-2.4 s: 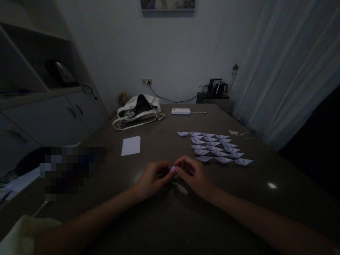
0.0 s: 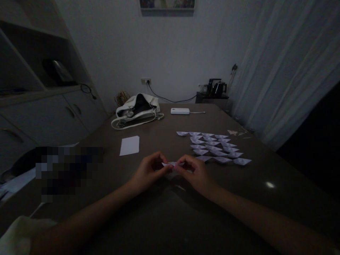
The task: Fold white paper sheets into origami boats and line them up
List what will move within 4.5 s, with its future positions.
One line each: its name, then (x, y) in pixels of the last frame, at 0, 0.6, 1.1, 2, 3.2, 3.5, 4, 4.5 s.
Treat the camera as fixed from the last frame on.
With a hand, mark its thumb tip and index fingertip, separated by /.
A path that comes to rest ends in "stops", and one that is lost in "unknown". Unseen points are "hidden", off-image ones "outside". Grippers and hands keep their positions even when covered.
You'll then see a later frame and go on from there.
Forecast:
white origami boat: (172, 164) (173, 167) (174, 165) (174, 163) (176, 164) (175, 165) (174, 168) (173, 171)
left hand: (173, 167)/(167, 165) (174, 167)/(173, 163) (175, 169)/(171, 173) (173, 164)/(169, 169) (172, 163)/(170, 171) (174, 165)/(173, 167) (175, 167)/(174, 171) (175, 168)/(173, 171)
right hand: (174, 167)/(176, 168) (174, 166)/(176, 162) (175, 168)/(176, 159) (176, 165)/(178, 168) (180, 158)/(177, 172) (177, 160)/(175, 164) (175, 165)/(172, 161) (174, 168)/(174, 160)

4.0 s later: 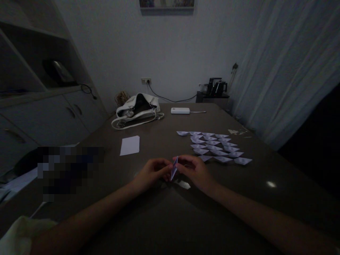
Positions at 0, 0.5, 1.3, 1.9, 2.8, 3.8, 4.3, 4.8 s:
white origami boat: (174, 168) (174, 171) (172, 170) (175, 167) (174, 167) (178, 157) (178, 157) (176, 160)
left hand: (176, 167)/(174, 171) (175, 168)/(173, 171) (173, 167)/(169, 172) (175, 166)/(173, 170) (175, 167)/(172, 170) (175, 168)/(178, 159) (176, 169)/(181, 161) (172, 162)/(175, 164)
right hand: (175, 165)/(173, 161) (174, 167)/(175, 160) (176, 169)/(176, 168) (177, 169)/(174, 168) (177, 169)/(175, 169) (179, 161)/(179, 161) (179, 160)/(180, 163) (180, 161)/(177, 160)

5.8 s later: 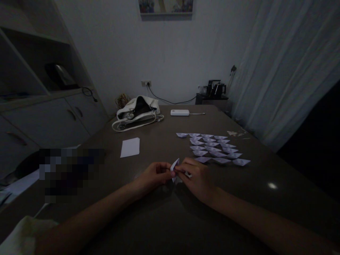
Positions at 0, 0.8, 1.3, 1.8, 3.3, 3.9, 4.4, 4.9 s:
white origami boat: (175, 169) (170, 176) (171, 173) (175, 165) (180, 135) (182, 137) stops
left hand: (177, 175)/(176, 174) (173, 171)/(171, 177) (175, 174)/(171, 178) (175, 174)/(171, 162) (172, 135)/(175, 135) (176, 137)/(178, 138) (178, 137)/(180, 137) (172, 134)/(173, 134)
right hand: (177, 171)/(174, 172) (177, 166)/(176, 167) (178, 164)/(177, 167) (183, 157)/(181, 160) (173, 193)/(167, 190) stops

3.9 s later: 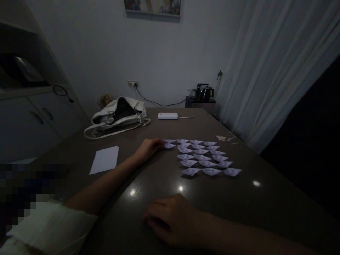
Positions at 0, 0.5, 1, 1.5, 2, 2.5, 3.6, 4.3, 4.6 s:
white paper sheet: (105, 160) (105, 160) (105, 160) (103, 162) (103, 162) (104, 162) (107, 161) (108, 160) (148, 176)
left hand: (162, 146)/(164, 147) (163, 146)/(166, 146) (156, 142)/(158, 142) (102, 173)/(107, 154) (105, 174)/(108, 161) (111, 169)/(111, 159) (111, 164)/(115, 154) (112, 159)/(120, 149) (142, 179)/(145, 162)
right hand: (151, 225)/(143, 224) (150, 225)/(144, 224) (151, 227)/(143, 226) (150, 228)/(141, 230) (148, 228)/(140, 230) (149, 228)/(140, 231) (149, 227)/(140, 232) (149, 225)/(141, 227) (157, 187)/(160, 176)

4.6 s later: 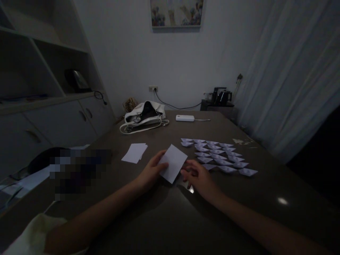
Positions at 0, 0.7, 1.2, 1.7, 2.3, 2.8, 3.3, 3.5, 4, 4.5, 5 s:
white paper sheet: (172, 164) (176, 175) (176, 178) (176, 180) stops
left hand: (170, 163)/(170, 152) (169, 180)/(179, 160) (165, 171)/(173, 175) (172, 174)/(177, 173) (172, 176)/(177, 177) (171, 177)/(177, 177) stops
right hand: (181, 171)/(182, 164) (185, 171)/(184, 175) (191, 177)/(185, 179) (190, 179)/(183, 181) (189, 180)/(181, 181) (189, 180)/(179, 181) (189, 180)/(178, 181) (189, 180)/(179, 181) (189, 180)/(179, 181) (189, 180)/(179, 181) (187, 179)/(177, 178)

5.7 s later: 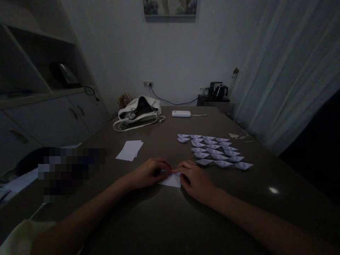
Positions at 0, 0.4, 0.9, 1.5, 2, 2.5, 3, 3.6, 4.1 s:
left hand: (168, 176)/(173, 175) (169, 172)/(174, 174) (168, 172)/(174, 172) (167, 171)/(173, 171) (158, 169)/(170, 172) (159, 169)/(170, 172) (158, 167)/(167, 171) (156, 166)/(165, 172) (159, 168)/(170, 169)
right hand: (182, 176)/(173, 174) (182, 176)/(173, 174) (182, 176)/(173, 173) (184, 175)/(174, 172) (184, 175)/(174, 172) (185, 174)/(178, 173) stops

